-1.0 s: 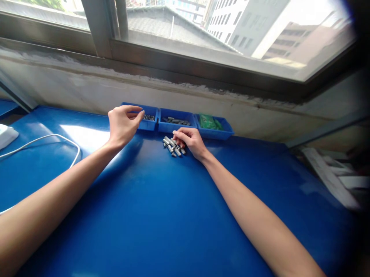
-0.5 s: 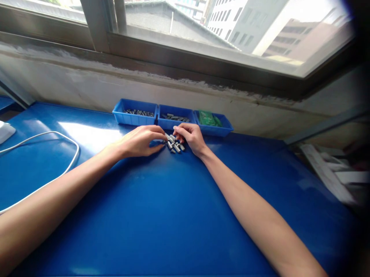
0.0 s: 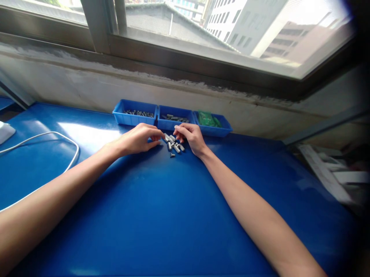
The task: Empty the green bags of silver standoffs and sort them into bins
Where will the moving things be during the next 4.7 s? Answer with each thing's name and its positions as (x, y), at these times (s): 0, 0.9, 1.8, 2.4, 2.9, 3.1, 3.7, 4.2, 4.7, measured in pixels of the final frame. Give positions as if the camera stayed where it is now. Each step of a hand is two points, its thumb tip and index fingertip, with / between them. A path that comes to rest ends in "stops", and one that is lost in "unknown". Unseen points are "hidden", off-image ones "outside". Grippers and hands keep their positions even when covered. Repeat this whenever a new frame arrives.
short silver standoff: (172, 155) (172, 155) (170, 143) (168, 134) hidden hidden hidden hidden hidden
long silver standoff: hidden hidden hidden (168, 144) (168, 144) (168, 144) (165, 144) (164, 135) (166, 132)
left hand: (160, 142)/(165, 140) (146, 110)/(147, 103) (171, 153)/(174, 155) (168, 135)/(168, 134) (143, 113)/(148, 111) (153, 120)/(158, 119) (164, 146)/(167, 145) (168, 138)/(163, 133) (166, 135)/(159, 132)
right hand: (175, 126)/(175, 135) (175, 126)/(175, 135) (175, 124)/(176, 135) (175, 125)/(175, 135) (174, 126)/(175, 135) (174, 126)/(175, 135) (174, 125)/(175, 135) (175, 125)/(175, 134) (168, 129)/(167, 131)

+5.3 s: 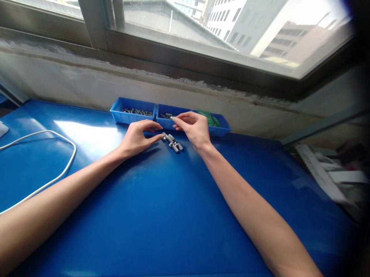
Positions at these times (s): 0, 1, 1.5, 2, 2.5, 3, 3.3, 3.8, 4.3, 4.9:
long silver standoff: (165, 136) (165, 136) (162, 128) (164, 132) (181, 117) hidden hidden hidden hidden hidden
long silver standoff: hidden hidden hidden hidden hidden (159, 136) (158, 132) (162, 128) (165, 128) (183, 120)
left hand: (166, 137)/(163, 130) (164, 133)/(161, 130) (162, 132)/(159, 129) (165, 134)/(162, 131) (164, 142)/(169, 140) (161, 137)/(161, 136) (160, 130)/(161, 128) (167, 129)/(161, 120) (165, 127)/(161, 122) (172, 149)/(178, 140)
right hand: (172, 116)/(176, 119) (176, 122)/(173, 128) (167, 135)/(165, 124) (164, 134)/(164, 130) (187, 118)/(183, 115) (185, 122)/(181, 114) (181, 124)/(177, 119) (171, 131)/(169, 124) (167, 132)/(165, 128) (183, 118)/(184, 118)

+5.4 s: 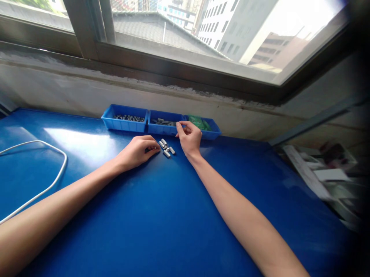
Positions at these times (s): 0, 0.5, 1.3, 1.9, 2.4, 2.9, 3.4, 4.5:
short silver standoff: hidden (153, 132) (141, 123) hidden hidden hidden hidden hidden
left hand: (160, 150)/(161, 151) (157, 134)/(151, 138) (142, 121)/(144, 119) (162, 151)/(171, 148) (158, 147)/(164, 144) (155, 147)/(155, 146) (155, 148)/(155, 148) (131, 112)/(129, 116)
right hand: (177, 122)/(177, 126) (170, 130)/(168, 134) (167, 132)/(165, 136) (175, 126)/(172, 134) (174, 126)/(171, 134) (173, 127)/(171, 135) stops

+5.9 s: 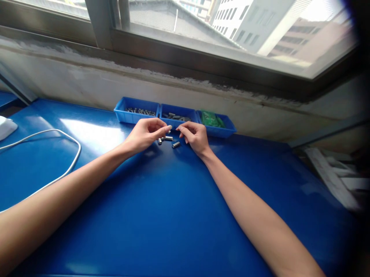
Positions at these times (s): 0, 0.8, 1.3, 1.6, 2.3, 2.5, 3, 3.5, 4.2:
short silver standoff: (170, 127) (169, 128) (154, 110) hidden hidden hidden hidden hidden hidden
long silver standoff: (176, 145) (176, 145) (176, 145) (176, 145) (175, 145) (174, 139) (178, 117) hidden hidden
long silver standoff: (169, 138) (169, 138) (169, 138) (169, 138) (169, 138) (169, 138) (169, 138) (169, 138) (174, 131)
left hand: (174, 129)/(168, 132) (171, 125)/(168, 127) (154, 109)/(155, 108) (155, 112)/(158, 111) (167, 144)/(172, 139) (167, 143)/(170, 138) (166, 142)/(172, 138) (165, 142)/(169, 137) (161, 137)/(165, 132)
right hand: (179, 127)/(177, 131) (179, 127)/(177, 132) (177, 130)/(175, 135) (176, 130)/(174, 134) (174, 146)/(176, 145) (172, 141)/(173, 139) (177, 120)/(181, 118) (173, 129)/(172, 126) (173, 131)/(173, 132)

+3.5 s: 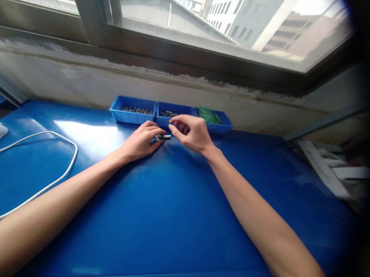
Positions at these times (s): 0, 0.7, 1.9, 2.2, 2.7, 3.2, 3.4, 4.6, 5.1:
long silver standoff: (167, 137) (171, 129) (187, 111) hidden hidden hidden hidden hidden hidden
long silver standoff: (161, 137) (161, 137) (161, 137) (161, 137) (161, 131) (161, 125) (161, 128) (165, 133) (185, 114)
left hand: (163, 140)/(167, 136) (159, 136)/(163, 130) (161, 141)/(164, 134) (162, 140)/(164, 135) (163, 135)/(164, 129) (163, 129)/(161, 123) (165, 130)/(160, 128) (166, 133)/(163, 131) (163, 140)/(162, 137)
right hand: (170, 127)/(170, 124) (170, 129)/(171, 131) (188, 109)/(188, 110) (183, 114)/(183, 111) (173, 127)/(172, 125) (172, 129)/(170, 127) (171, 130)/(170, 127) (166, 135)/(166, 131) (185, 116)/(187, 111)

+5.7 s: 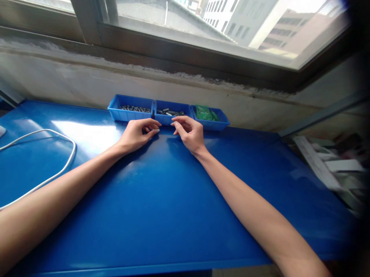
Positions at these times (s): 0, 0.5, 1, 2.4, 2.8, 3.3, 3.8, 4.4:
long silver standoff: (157, 130) (153, 130) (161, 129) (184, 117) hidden hidden hidden hidden
left hand: (160, 131)/(162, 126) (160, 120)/(157, 124) (163, 133)/(159, 126) (162, 126)/(161, 131) (159, 128)/(159, 130) (156, 132)/(156, 134) (159, 135)/(158, 137) (159, 136)/(158, 137)
right hand: (174, 123)/(172, 121) (169, 130)/(166, 128) (165, 135)/(164, 128) (184, 114)/(184, 115) (177, 120)/(184, 131) (166, 138)/(174, 146) (162, 137)/(169, 146) (162, 137)/(167, 143)

